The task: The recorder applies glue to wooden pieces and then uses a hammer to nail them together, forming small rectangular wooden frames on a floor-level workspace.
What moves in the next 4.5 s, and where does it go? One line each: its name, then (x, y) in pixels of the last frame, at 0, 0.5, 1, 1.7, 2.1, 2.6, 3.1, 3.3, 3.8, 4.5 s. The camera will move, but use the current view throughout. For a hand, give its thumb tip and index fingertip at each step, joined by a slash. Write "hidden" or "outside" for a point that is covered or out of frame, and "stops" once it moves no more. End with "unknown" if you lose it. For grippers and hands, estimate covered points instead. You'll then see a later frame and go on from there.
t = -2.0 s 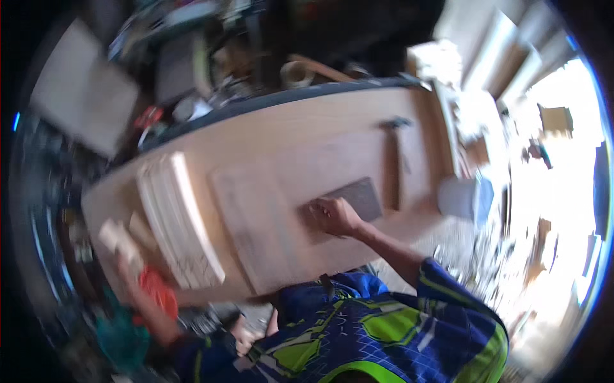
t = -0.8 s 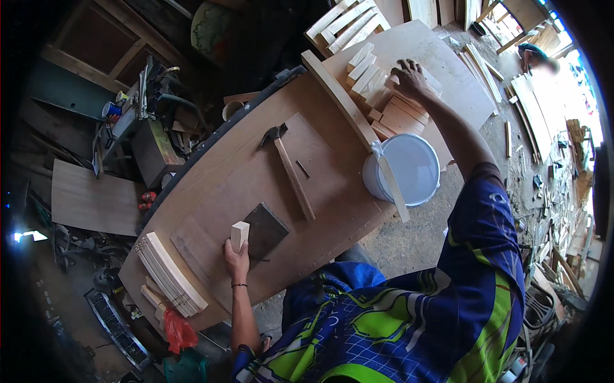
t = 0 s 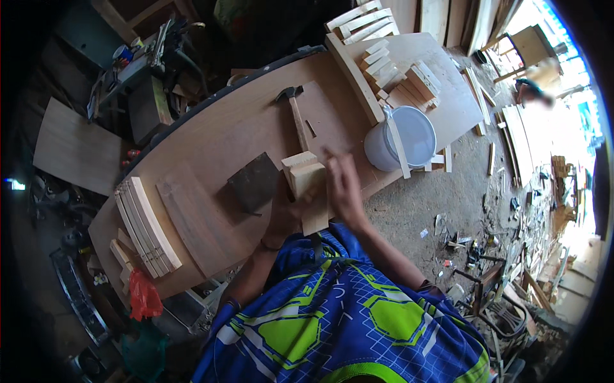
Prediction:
short wooden block: (297, 167) (347, 130) (400, 115) (233, 186) (297, 163) (366, 129) (367, 125) (362, 126) (363, 137) (348, 168)
short wooden block: (312, 194) (352, 142) (394, 130) (243, 181) (305, 167) (366, 145) (368, 139) (362, 139) (363, 149) (341, 187)
flat wooden glue stick: (397, 144) (405, 132) (428, 127) (430, 136) (419, 134) (407, 141) (409, 162) (421, 136) (409, 129) (409, 143)
left hand: (314, 187)/(304, 167) (361, 153)/(348, 127) (412, 140)/(394, 111) (254, 178)/(228, 189) (314, 173)/(291, 167) (371, 153)/(363, 130) (376, 149)/(367, 128) (370, 151)/(359, 132) (373, 161)/(361, 144) (354, 199)/(338, 168)
right hand: (331, 162)/(333, 146) (408, 136)/(406, 140) (424, 147)/(433, 125) (431, 154)/(431, 136) (415, 155)/(416, 131) (410, 165)/(414, 143) (420, 164)/(408, 161) (432, 156)/(428, 142) (421, 145)/(414, 130) (384, 141)/(384, 142)

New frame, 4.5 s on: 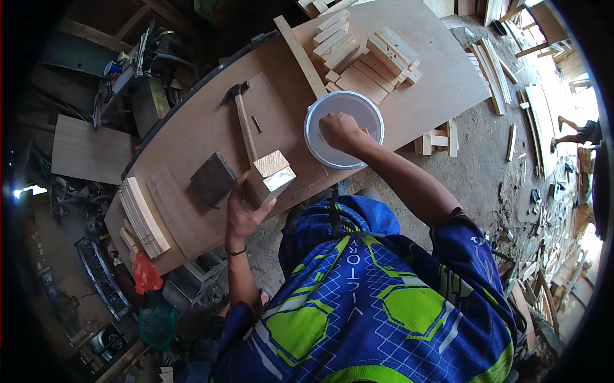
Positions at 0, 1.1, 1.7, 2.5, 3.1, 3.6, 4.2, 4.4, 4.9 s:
short wooden block: (266, 170) (299, 170) (295, 167) (293, 165) (255, 174) (233, 184) (258, 169) (260, 164) (239, 161)
short wooden block: (275, 185) (329, 159) (327, 161) (310, 140) (266, 149) (239, 161) (253, 142) (250, 139) (250, 154)
flat wooden glue stick: (363, 131) (359, 149) (352, 149) (369, 165) (358, 179) (324, 185) (340, 153) (335, 142) (323, 143)
left hand: (272, 203)/(254, 172) (289, 195)/(306, 152) (282, 189)/(298, 155) (292, 182)/(295, 149) (250, 192)/(257, 161) (230, 201)/(237, 176) (261, 182)/(255, 156) (265, 176)/(259, 156) (264, 188)/(236, 165)
right hand: (329, 131)/(331, 131) (379, 160)/(370, 150) (374, 158)/(364, 147) (378, 188)/(373, 168) (351, 199)/(356, 184) (324, 173)/(325, 170) (340, 146)/(345, 142) (335, 129)/(342, 117) (242, 172)/(248, 153)

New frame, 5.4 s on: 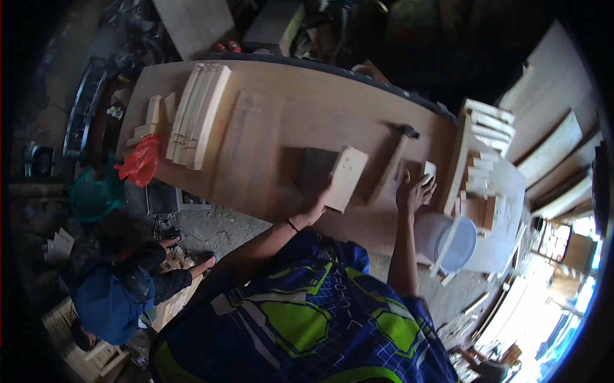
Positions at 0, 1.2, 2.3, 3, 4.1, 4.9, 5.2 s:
short wooden block: (345, 179) (326, 159) (322, 161) (325, 163) (325, 166) hidden hidden
claw hammer with wooden handle: (391, 163) (391, 163) (391, 163) (391, 163) (391, 163) (405, 159) (409, 196)
long curved wooden rail with nails: (182, 111) (144, 148) (237, 150) (241, 146) (244, 147) (254, 147) (255, 149)
left hand: (329, 178)/(342, 181) (110, 132)/(114, 129) (318, 161)/(314, 138) (321, 163)/(317, 140) (319, 163)/(319, 139) (325, 164)/(322, 144) (324, 164)/(326, 144)
right hand: (406, 173)/(430, 174) (324, 165)/(335, 151) (324, 164)/(328, 149) (324, 165)/(328, 151) (325, 167)/(330, 150) (391, 171)/(401, 171) (383, 224)/(389, 221)

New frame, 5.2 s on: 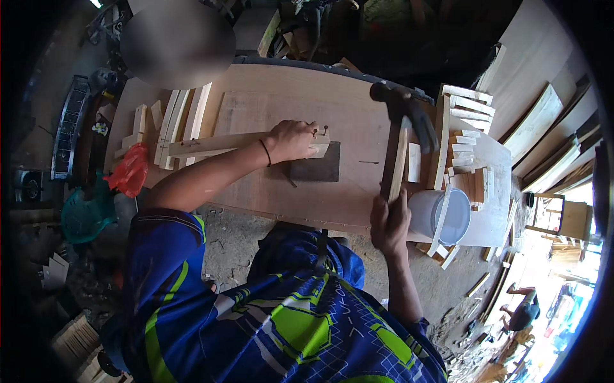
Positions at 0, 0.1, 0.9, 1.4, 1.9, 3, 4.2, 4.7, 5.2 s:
claw hammer with wooden handle: (399, 158) (364, 172) (446, 220) (459, 278) (486, 337) (330, 193) (413, 224) (391, 188) (354, 191)
long curved wooden rail with nails: (245, 143) (247, 142) (248, 140) (246, 140) (250, 138) (253, 186) (257, 138) (260, 135) (259, 134)
left hand: (313, 149)/(313, 131) (316, 149)/(315, 130) (316, 149)/(315, 132) (313, 149)/(310, 131) (315, 149)/(312, 136) (295, 145)/(297, 133) (299, 151)/(300, 130) stops
right hand: (378, 194)/(383, 191) (368, 209)/(377, 202) (375, 223)/(373, 225) (377, 218)/(382, 216) (394, 236)/(400, 239) (329, 222)/(338, 219) (382, 226)/(390, 221) (373, 229)/(383, 230) (350, 225)/(358, 226)

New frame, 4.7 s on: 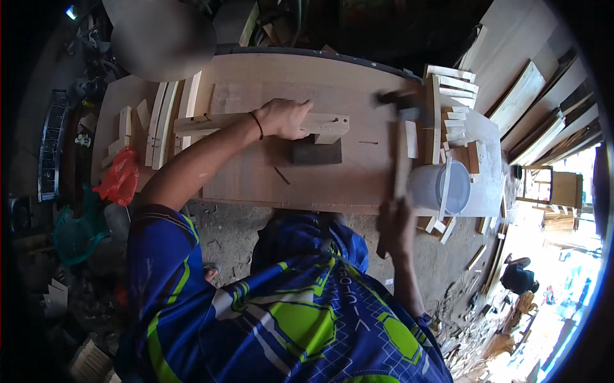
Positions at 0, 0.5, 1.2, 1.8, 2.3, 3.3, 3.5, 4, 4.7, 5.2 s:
short wooden block: (327, 138) (327, 137) (215, 108) (228, 146) (255, 164) (219, 163) (223, 157) (231, 152) (233, 156) (235, 156)
short wooden block: (412, 140) (412, 140) (412, 140) (412, 140) (411, 131) (322, 133) stops
claw hammer with wooden handle: (401, 163) (360, 171) (373, 147) stops
long curved wooden rail with nails: (260, 123) (259, 121) (294, 116) (314, 129) (307, 124) (274, 118) (279, 116) (285, 114) (286, 119) (285, 121)
left hand: (305, 135)/(304, 113) (303, 134)/(304, 112) (241, 91)/(248, 98) (305, 143)/(298, 116) (294, 143)/(286, 121) (276, 131)/(269, 106) (280, 129)/(274, 104) (285, 127)/(279, 102) (288, 131)/(283, 110) (288, 133)/(283, 112)
right hand: (388, 205)/(397, 205) (360, 205)/(368, 206) (376, 141)/(369, 132) (397, 131)/(405, 123) (401, 138)/(421, 132) (323, 129)/(322, 123) (322, 129)/(321, 123) (321, 127)/(320, 120) (317, 129)/(318, 127) (318, 128)/(317, 127)

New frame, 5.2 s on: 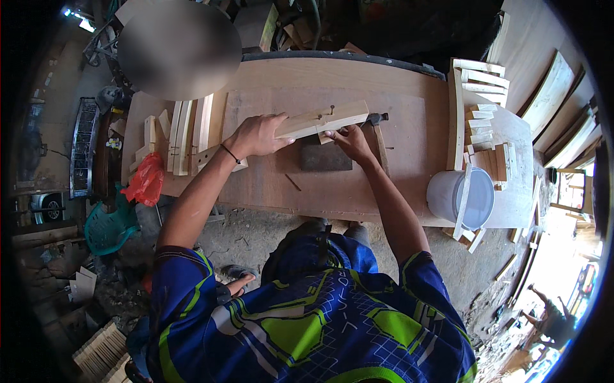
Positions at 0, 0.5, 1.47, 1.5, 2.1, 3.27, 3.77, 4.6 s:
short wooden block: (239, 165) (240, 169) (240, 164) (239, 166) (236, 169) (235, 170) (232, 173) (217, 243)
short wooden block: (327, 137) (327, 137) (331, 137) (328, 137) (328, 135) (326, 134) (321, 136) (339, 194)
claw hammer with wooden handle: (382, 146) (382, 146) (382, 146) (382, 146) (388, 147) (345, 176) (424, 199) (365, 202)
long curved wooden rail with nails: (287, 128) (287, 130) (289, 129) (287, 129) (291, 128) (288, 125) (286, 129) (270, 160)
left hand: (290, 140)/(285, 119) (290, 143)/(286, 121) (290, 143)/(286, 120) (289, 143)/(285, 119) (289, 142)/(284, 118) (293, 142)/(292, 120) (293, 139)/(291, 120) (259, 173)/(276, 164)
right hand: (325, 133)/(327, 131) (326, 133)/(327, 130) (335, 142)/(342, 127) (338, 144)/(348, 126) (392, 155)/(397, 158) (364, 195)/(371, 193) (428, 175)/(423, 172) (384, 219)/(365, 225)

